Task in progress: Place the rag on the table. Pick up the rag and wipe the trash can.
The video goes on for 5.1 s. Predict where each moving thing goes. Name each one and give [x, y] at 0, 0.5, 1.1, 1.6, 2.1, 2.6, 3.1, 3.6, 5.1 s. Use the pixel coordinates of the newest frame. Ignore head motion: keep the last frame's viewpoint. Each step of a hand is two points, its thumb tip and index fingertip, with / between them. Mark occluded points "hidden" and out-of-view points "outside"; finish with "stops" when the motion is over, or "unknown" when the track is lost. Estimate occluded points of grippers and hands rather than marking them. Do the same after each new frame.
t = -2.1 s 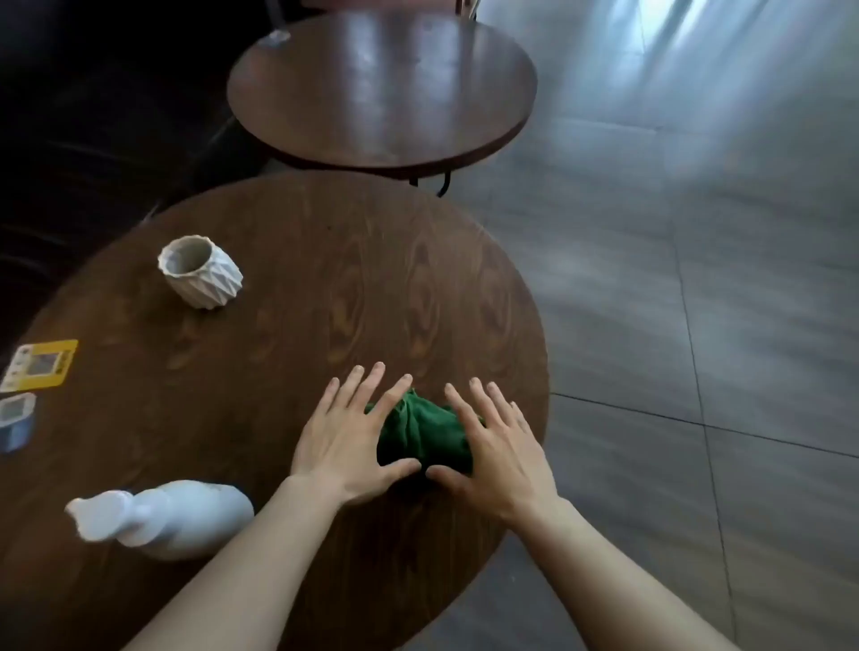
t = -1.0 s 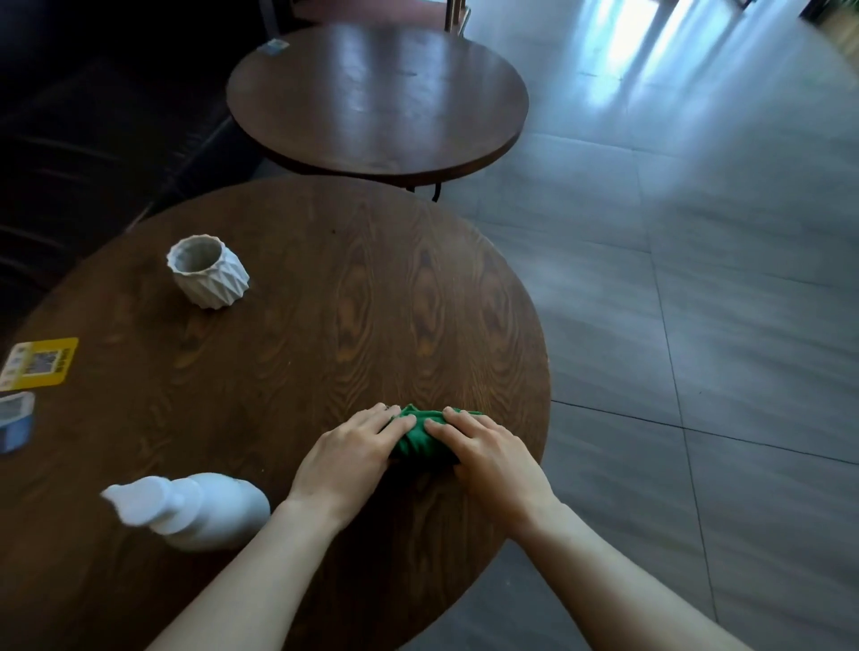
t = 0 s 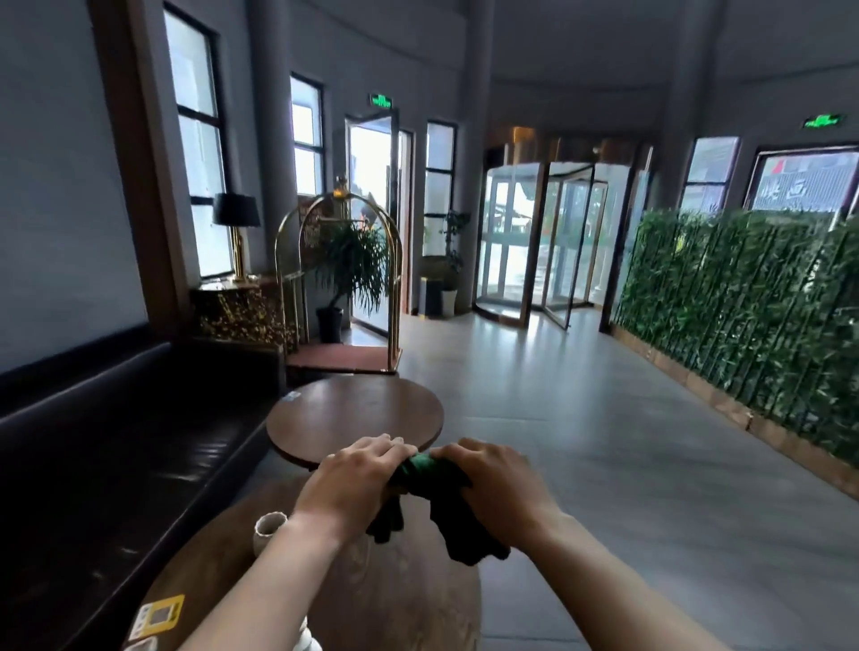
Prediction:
green rag: [429, 489] [534, 620] outside outside outside outside outside outside outside
left hand: [392, 466]/[419, 436] [474, 584]/[499, 525] outside/[461, 610] outside outside outside outside outside outside
right hand: [454, 468]/[426, 443] [551, 573]/[509, 533] outside/[478, 612] outside outside outside outside outside outside

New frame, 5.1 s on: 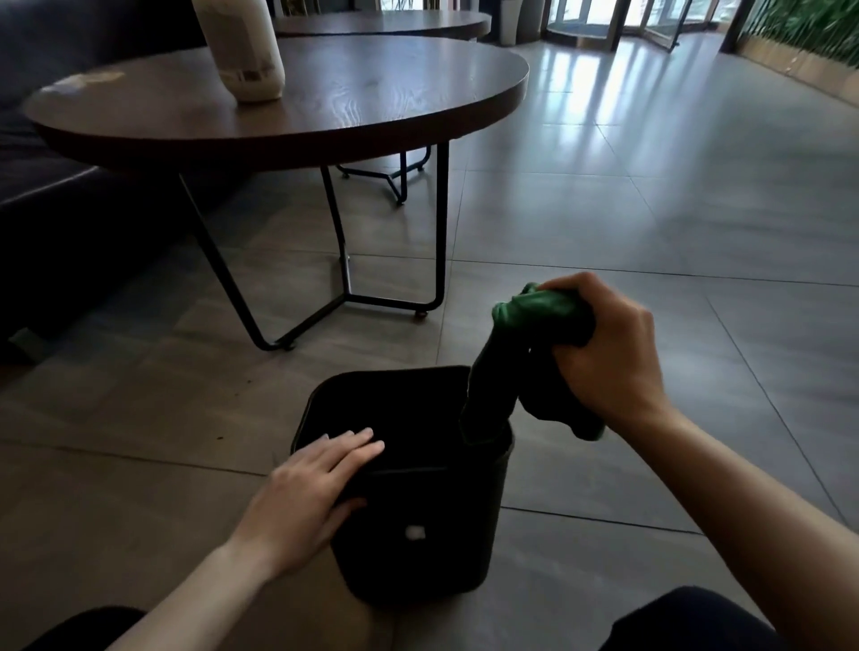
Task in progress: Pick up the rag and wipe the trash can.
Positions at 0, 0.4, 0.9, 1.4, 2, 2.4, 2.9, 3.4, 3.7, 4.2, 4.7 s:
green rag: [534, 352] [515, 369] [431, 391] [424, 485] [442, 386] [435, 513] [418, 402] [411, 425] [419, 420] [427, 393] [415, 501]
black trash can: [407, 481] [390, 455] [376, 450] [377, 448] [379, 447] [382, 440] [377, 445] stops
left hand: [363, 505]/[384, 444] [361, 438]/[383, 368] [364, 418]/[384, 351] [362, 418]/[385, 354] [363, 414]/[389, 350] [365, 411]/[389, 347] [361, 409]/[386, 348] [362, 411]/[388, 349] [358, 408]/[386, 349] [364, 411]/[389, 349] [363, 415]/[388, 351]
right hand: [564, 334]/[544, 293] [539, 366]/[526, 313] [434, 414]/[444, 373] [352, 547]/[341, 497] [434, 406]/[432, 370] [388, 548]/[368, 530] [406, 436]/[400, 398] [416, 451]/[403, 423] [396, 452]/[391, 416] [433, 422]/[430, 386] [398, 527]/[378, 508]

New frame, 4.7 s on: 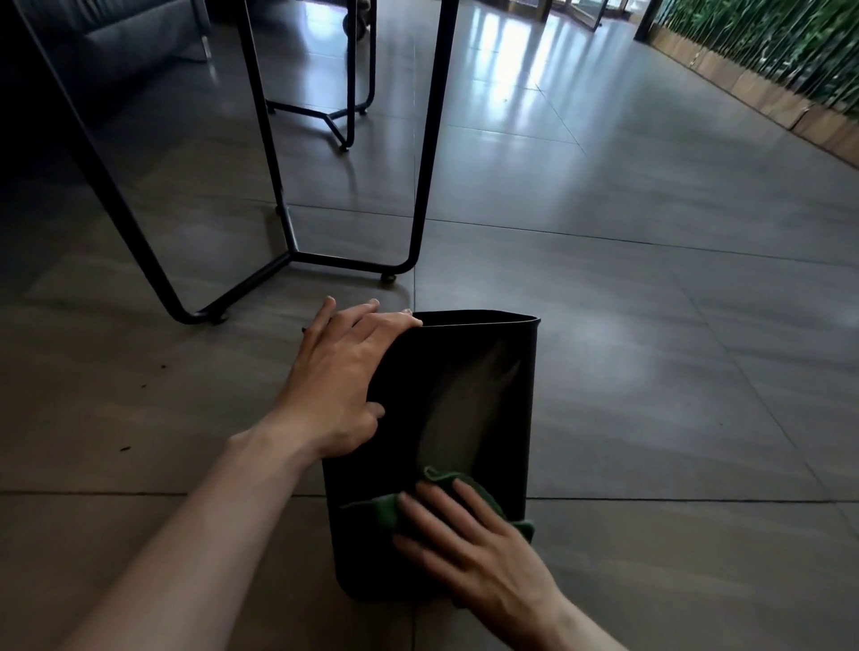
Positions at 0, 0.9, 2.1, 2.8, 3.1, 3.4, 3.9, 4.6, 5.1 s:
green rag: [450, 513] [483, 441] [482, 373] [494, 368] [474, 549] [499, 378] [487, 462] [516, 376] [497, 472]
black trash can: [427, 451] [428, 455] [432, 455] [437, 457] [442, 454] stops
left hand: [380, 406]/[420, 313] [383, 408]/[431, 320] [398, 421]/[436, 327] [417, 387]/[435, 327] [418, 390]/[436, 329] stops
right hand: [431, 551]/[399, 528] [510, 427]/[466, 374] [486, 397]/[463, 367] [504, 389]/[481, 360] [435, 599]/[418, 589] [508, 399]/[489, 372] [487, 484]/[470, 475] [528, 394]/[502, 384] [503, 491]/[487, 492]

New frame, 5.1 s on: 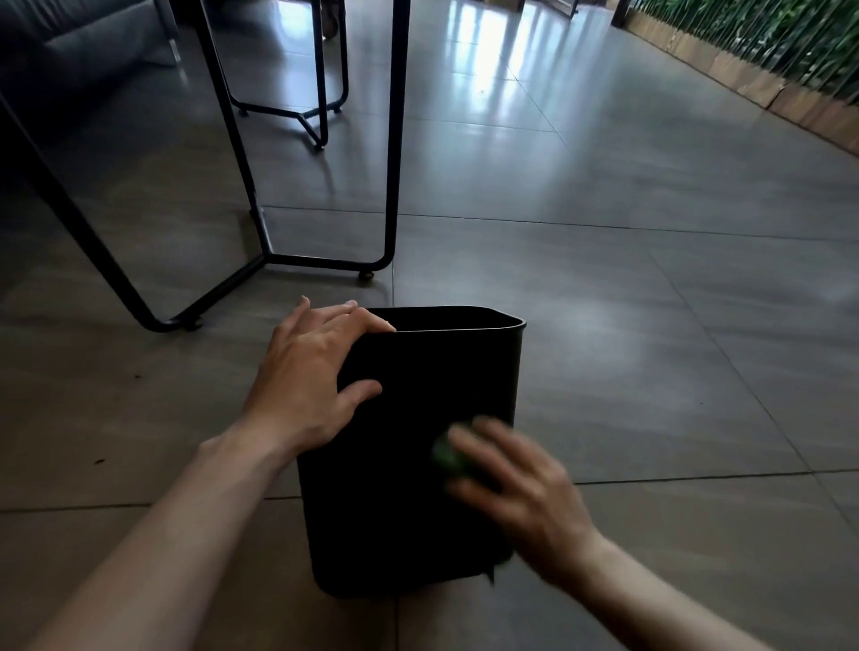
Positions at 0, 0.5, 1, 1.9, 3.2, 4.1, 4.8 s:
green rag: [463, 463] [465, 527] [617, 386] [595, 446] [467, 418] [483, 560] [491, 437]
black trash can: [405, 450] [406, 450] [405, 463] [419, 474] [424, 485] [442, 478] [441, 474]
left hand: [379, 384]/[391, 328] [379, 384]/[393, 330] [372, 399]/[388, 346] [314, 390]/[315, 355] [392, 389]/[431, 304] [418, 401]/[451, 307] [412, 392]/[449, 302]
right hand: [468, 482]/[453, 483] [449, 547]/[448, 556] [627, 335]/[630, 312] [528, 401]/[514, 372] [405, 515]/[382, 434] [451, 539]/[439, 483] [456, 472]/[423, 438]

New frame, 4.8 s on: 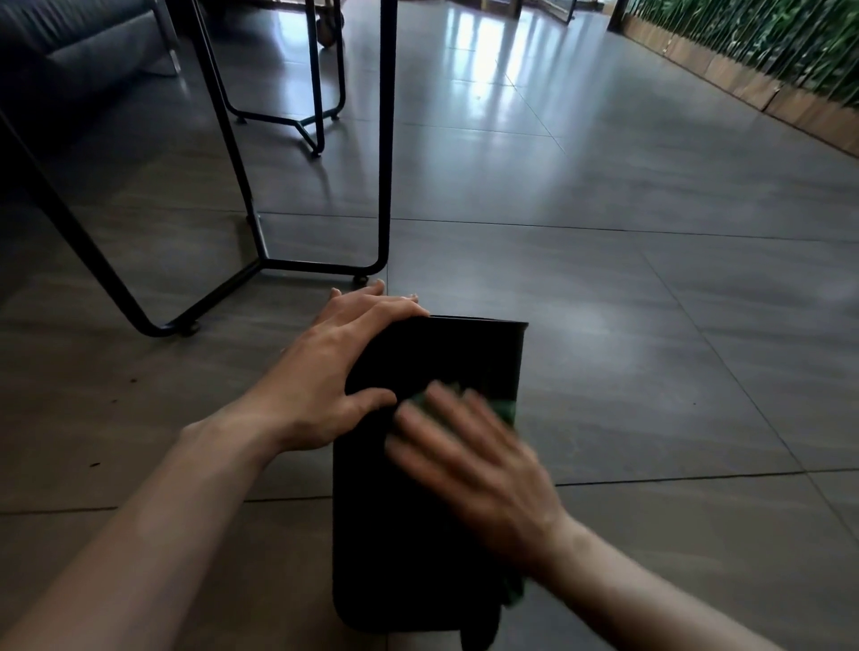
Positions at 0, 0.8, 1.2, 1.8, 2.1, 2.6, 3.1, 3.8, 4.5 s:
green rag: [470, 436] [464, 400] [480, 354] [479, 384] [474, 432] [476, 431] [473, 445] [476, 355] [461, 397]
black trash can: [419, 472] [414, 473] [417, 469] [416, 468] [420, 462] [418, 458] [418, 453] [415, 461] [412, 468]
left hand: [392, 392]/[427, 305] [385, 389]/[426, 307] [393, 390]/[427, 301] [395, 390]/[424, 299] [396, 384]/[420, 295] [394, 378]/[418, 290] [395, 374]/[417, 286] [395, 380]/[419, 292] [381, 376]/[419, 295]
right hand: [436, 471]/[402, 437] [421, 444]/[396, 399] [452, 373]/[441, 323] [468, 410]/[455, 366] [471, 452]/[439, 416] [476, 448]/[462, 402] [482, 469]/[464, 419] [470, 368]/[465, 324] [403, 444]/[377, 410]

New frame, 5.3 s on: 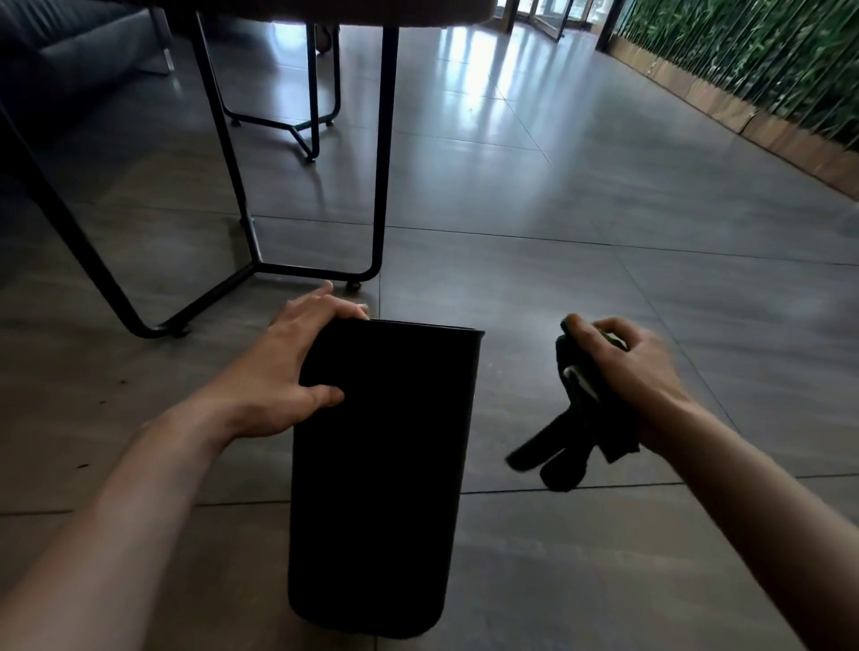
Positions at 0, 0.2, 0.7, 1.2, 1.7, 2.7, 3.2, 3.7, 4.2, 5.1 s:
green rag: [584, 413] [556, 404] [541, 427] [516, 414] [447, 352] [439, 413] [433, 516] [437, 480] [444, 424] [455, 411]
black trash can: [381, 472] [368, 484] [378, 460] [408, 485] [398, 475] [406, 473] stops
left hand: [343, 395]/[365, 318] [327, 404]/[357, 335] [302, 355]/[323, 290] [399, 422]/[421, 334] [377, 398]/[389, 327] [375, 398]/[394, 332] [378, 401]/[401, 335] [376, 400]/[395, 336] [379, 401]/[404, 337] [381, 399]/[404, 335]
right hand: [563, 322]/[576, 337] [500, 374]/[491, 330] [456, 373]/[458, 356] [430, 367]/[439, 356] [441, 305]/[463, 294] [435, 431]/[412, 392] [418, 548]/[378, 532] [413, 517]/[383, 490] [430, 456]/[408, 424] [458, 435]/[435, 403]

